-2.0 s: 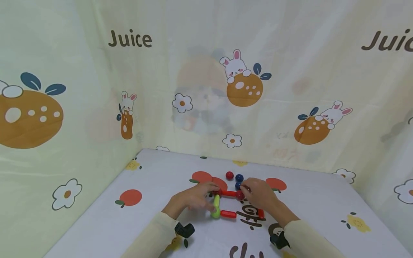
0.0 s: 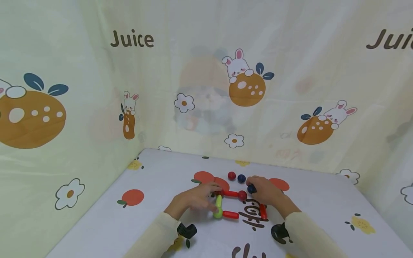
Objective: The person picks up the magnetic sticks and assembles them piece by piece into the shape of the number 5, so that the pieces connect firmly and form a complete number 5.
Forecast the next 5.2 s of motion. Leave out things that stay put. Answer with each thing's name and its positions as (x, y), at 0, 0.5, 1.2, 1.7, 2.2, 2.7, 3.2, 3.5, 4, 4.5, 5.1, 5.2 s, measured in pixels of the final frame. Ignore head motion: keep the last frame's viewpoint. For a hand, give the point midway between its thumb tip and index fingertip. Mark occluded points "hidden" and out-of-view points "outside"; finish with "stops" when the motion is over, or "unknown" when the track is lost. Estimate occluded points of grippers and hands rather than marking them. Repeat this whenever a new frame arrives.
dark blue magnetic ball: (252, 188) (252, 191) (248, 206) (244, 214) stops
right hand: (253, 189) (254, 191) (250, 206) (247, 214) (245, 215) (246, 213) (255, 201) (263, 201) (264, 205) (264, 206) (259, 205) (258, 205)

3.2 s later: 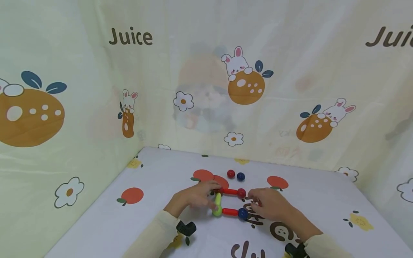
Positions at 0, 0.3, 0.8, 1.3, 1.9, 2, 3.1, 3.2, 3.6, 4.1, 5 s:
red magnetic stick: (262, 209) (262, 209) (262, 210) (261, 210) (257, 210) (256, 210) (247, 222) stops
right hand: (254, 199) (262, 199) (263, 203) (263, 203) (258, 202) (257, 203) (248, 208) stops

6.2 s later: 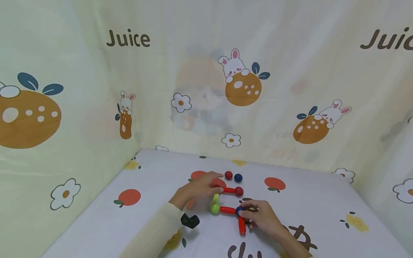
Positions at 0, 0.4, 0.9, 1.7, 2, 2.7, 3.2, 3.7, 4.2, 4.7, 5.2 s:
red magnetic ball: (228, 175) (228, 175) (229, 176) (225, 176) (225, 174) (225, 181) (223, 190) (226, 210) (231, 231) (239, 240) (243, 238)
left hand: (229, 181) (234, 174) (238, 174) (235, 176) (235, 174) (234, 181) (233, 191) (235, 209) (239, 229) (248, 238) (248, 235)

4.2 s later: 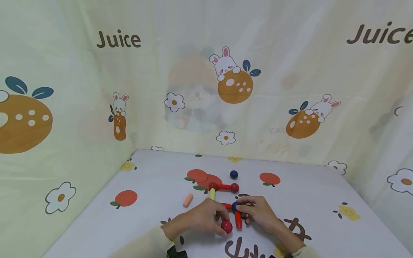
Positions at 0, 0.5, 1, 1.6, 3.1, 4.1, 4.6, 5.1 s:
red magnetic ball: (226, 226) (235, 235) (239, 233) stops
pink magnetic stick: (188, 200) (188, 200) (188, 200) (188, 200) (188, 200) (189, 199) (192, 201) (199, 205)
left hand: (234, 224) (243, 232) (243, 229) (228, 217) (196, 193) (197, 198) (201, 200) (207, 205)

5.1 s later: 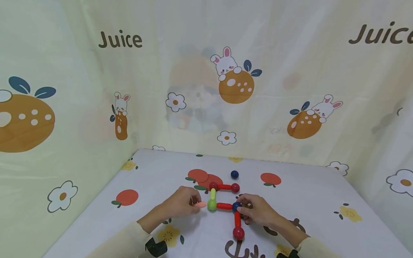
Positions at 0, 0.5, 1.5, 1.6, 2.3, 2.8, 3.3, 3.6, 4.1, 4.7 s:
pink magnetic stick: (199, 205) (210, 213) (223, 229) (223, 230) stops
left hand: (208, 205) (219, 213) (230, 227) (231, 228) (231, 230) (229, 225) (220, 203) (219, 195) (222, 193) (221, 192)
right hand: (242, 204) (242, 205) (242, 204) (242, 204) (242, 204) (241, 201) (242, 189) (243, 181) (240, 173) (238, 176)

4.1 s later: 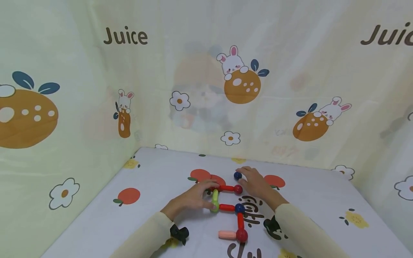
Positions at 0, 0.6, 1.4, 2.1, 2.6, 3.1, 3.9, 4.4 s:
dark blue magnetic ball: (237, 176) (237, 176) (241, 177) (233, 189) (228, 202) (222, 216) (213, 230) (212, 233)
right hand: (243, 174) (242, 178) (243, 177) (236, 188) (230, 199) (226, 214) (216, 229) (216, 232)

